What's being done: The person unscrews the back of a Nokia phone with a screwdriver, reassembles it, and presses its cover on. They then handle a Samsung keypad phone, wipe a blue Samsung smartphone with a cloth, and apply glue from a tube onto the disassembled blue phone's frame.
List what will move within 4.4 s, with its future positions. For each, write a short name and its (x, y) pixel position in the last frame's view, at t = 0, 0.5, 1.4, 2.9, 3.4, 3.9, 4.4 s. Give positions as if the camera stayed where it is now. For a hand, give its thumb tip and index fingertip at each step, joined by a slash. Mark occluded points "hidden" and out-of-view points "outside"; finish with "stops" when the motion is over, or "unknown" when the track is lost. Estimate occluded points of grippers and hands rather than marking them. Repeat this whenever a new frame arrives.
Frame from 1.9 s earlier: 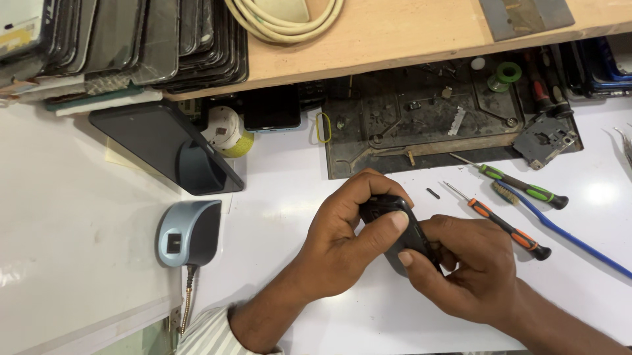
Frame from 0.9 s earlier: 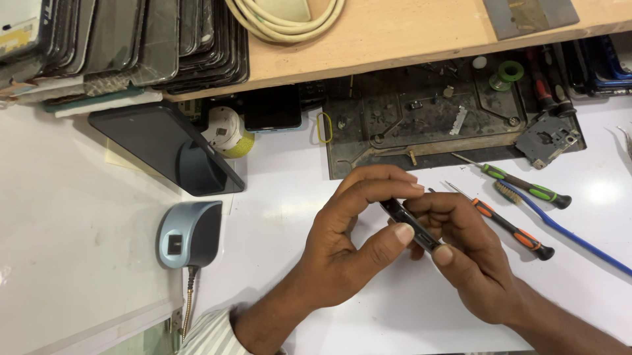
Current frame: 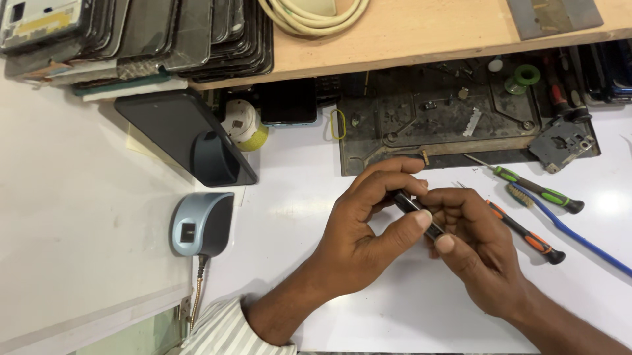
black Nokia touchscreen phone: (419, 214) (412, 243) (414, 269) (423, 270) (423, 277) (421, 278) (425, 284)
light blue smartphone with black screen: (288, 102) (288, 102) (294, 112) (365, 110) stops
left hand: (423, 218)/(425, 190) (328, 146)/(328, 139) (303, 129)/(307, 140) (364, 170)/(347, 151) (335, 134)/(293, 103) (326, 131)/(280, 86) (320, 130)/(292, 88)
right hand: (442, 238)/(426, 201) (415, 266)/(415, 220) (410, 292)/(412, 238) (419, 296)/(420, 241) (417, 302)/(420, 247) (417, 303)/(418, 247) (418, 309)/(420, 253)

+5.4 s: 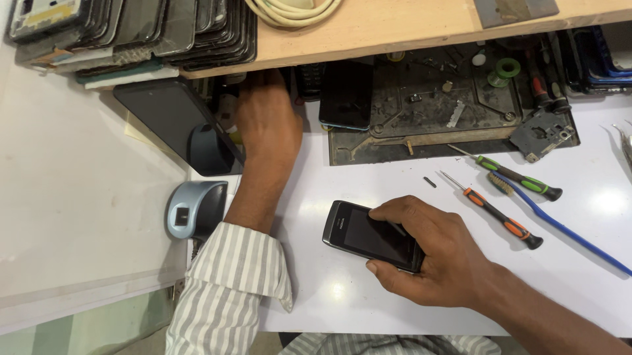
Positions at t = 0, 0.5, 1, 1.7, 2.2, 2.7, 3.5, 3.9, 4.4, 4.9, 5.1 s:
black Nokia touchscreen phone: (372, 236) (373, 240) (369, 241) (373, 183) (305, 90) (286, 91) stops
blue Samsung keypad phone: hidden hidden (285, 87) (284, 190) (266, 215) (276, 233) (356, 278) (343, 286) (379, 291) (361, 345) (328, 319)
left hand: (286, 102)/(275, 81) (285, 107)/(282, 99) (278, 101)/(265, 84) (240, 216)/(246, 216) (262, 239)/(289, 227) (279, 229)/(311, 267) (321, 249)/(350, 211) (305, 244)/(351, 211) (332, 263)/(385, 254) (330, 296)/(378, 279) (324, 273)/(357, 241)
right hand: (376, 266)/(377, 214) (376, 272)/(379, 220) (373, 273)/(376, 221) (391, 188)/(388, 165) (312, 106)/(325, 87) (317, 207)/(307, 199) (382, 269)/(360, 250) (417, 279)/(402, 293) outside/(225, 351) (373, 236)/(385, 176) (429, 249)/(425, 193)

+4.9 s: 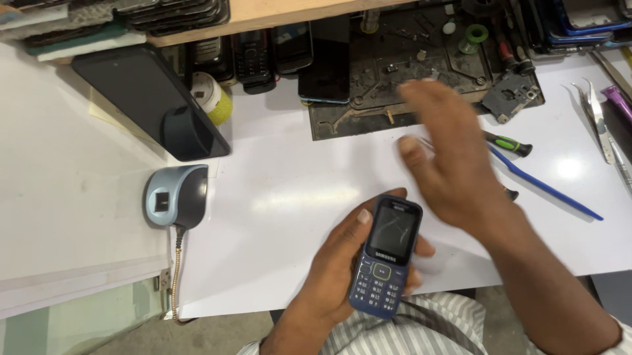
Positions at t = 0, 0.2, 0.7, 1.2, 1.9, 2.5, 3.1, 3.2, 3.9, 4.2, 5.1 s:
blue Samsung keypad phone: (386, 256) (361, 227) (403, 189) (378, 248) (410, 190) (387, 278) (298, 228) (295, 224) (335, 198) (330, 202) (356, 201)
left hand: (356, 216)/(394, 202) (353, 187)/(379, 158) (344, 187)/(404, 170) (359, 212)/(395, 191) (375, 185)/(414, 170) (390, 225)/(423, 212) (276, 206)/(305, 226) (276, 205)/(304, 225) (321, 220)/(330, 215) (324, 226)/(327, 210) (357, 224)/(355, 205)
right hand: (399, 142)/(403, 92) (450, 142)/(438, 104) (327, 289)/(302, 199) (379, 153)/(389, 107) (323, 298)/(300, 204) (374, 217)/(360, 155) (298, 221)/(309, 215) (301, 212)/(316, 221) (346, 205)/(351, 218) (353, 221)/(344, 218) (384, 219)/(367, 216)

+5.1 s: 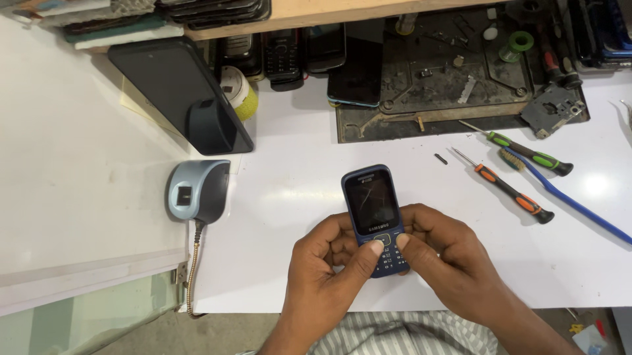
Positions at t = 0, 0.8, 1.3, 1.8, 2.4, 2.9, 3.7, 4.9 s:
blue Samsung keypad phone: (376, 220) (340, 231) (351, 284) (358, 262) (338, 181) (336, 245) outside (472, 349)
left hand: (377, 245)/(376, 224) (332, 251)/(340, 236) (339, 296)/(348, 278) (377, 301)/(365, 228) (365, 207)/(329, 161) (368, 285)/(342, 226) outside outside/(473, 304)
right hand: (404, 240)/(386, 234) (363, 250)/(355, 223) (432, 280)/(428, 291) (456, 274)/(452, 258) (435, 254)/(435, 265) (415, 297)/(415, 280) outside outside

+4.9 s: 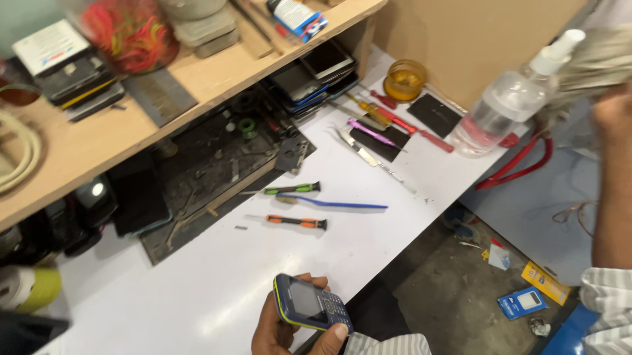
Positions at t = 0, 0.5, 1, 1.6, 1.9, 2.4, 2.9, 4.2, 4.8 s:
black Nokia touchscreen phone: (96, 199) (96, 199) (96, 199) (96, 199) (96, 199) (96, 199) (96, 199) (202, 260) (196, 352)
blue Samsung keypad phone: (312, 306) (272, 337) (225, 349) (229, 325) (202, 307) (209, 335) (105, 286) (112, 302) (112, 302)
beige patterned cloth: (588, 71) hidden hidden (242, 353) outside (214, 313) outside (187, 338) (239, 276)
left hand: (343, 316)/(305, 276) (295, 354)/(258, 312) outside/(198, 282) (233, 342)/(230, 300) (210, 317)/(202, 279) (196, 334)/(223, 286) (131, 294)/(88, 297) (158, 317)/(219, 266) (145, 349)/(193, 304)

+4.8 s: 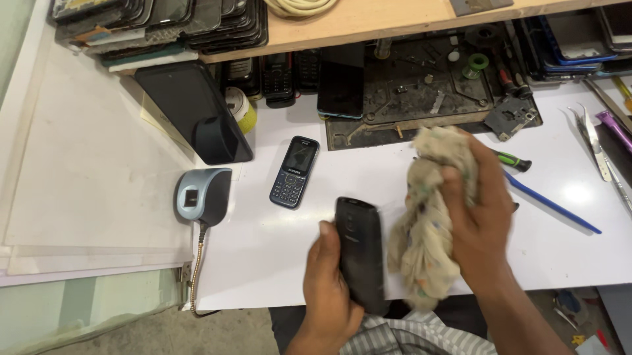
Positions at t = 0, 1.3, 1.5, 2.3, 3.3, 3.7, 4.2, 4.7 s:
black Nokia touchscreen phone: (361, 254) (381, 253) (379, 259) (318, 146) (294, 151) stops
light blue smartphone with black screen: (341, 84) (341, 84) (341, 84) (341, 84) (367, 68) (346, 66) (408, 160) (404, 221)
beige patterned cloth: (431, 217) (412, 243) (399, 223) (423, 253) (421, 252) (420, 256) (435, 249) (469, 292)
left hand: (326, 225)/(367, 214) (406, 266)/(407, 242) (393, 276)/(390, 247) (334, 166)/(300, 142) (388, 90)/(335, 37) (378, 86)/(339, 89) (420, 207)/(372, 157) (376, 197)/(405, 194)
right hand: (442, 172)/(454, 135) (411, 203)/(405, 163) (415, 226)/(408, 187) (445, 230)/(442, 205) (438, 237)/(433, 210) (437, 241)/(432, 213) (454, 210)/(438, 194) (438, 228)/(419, 208)

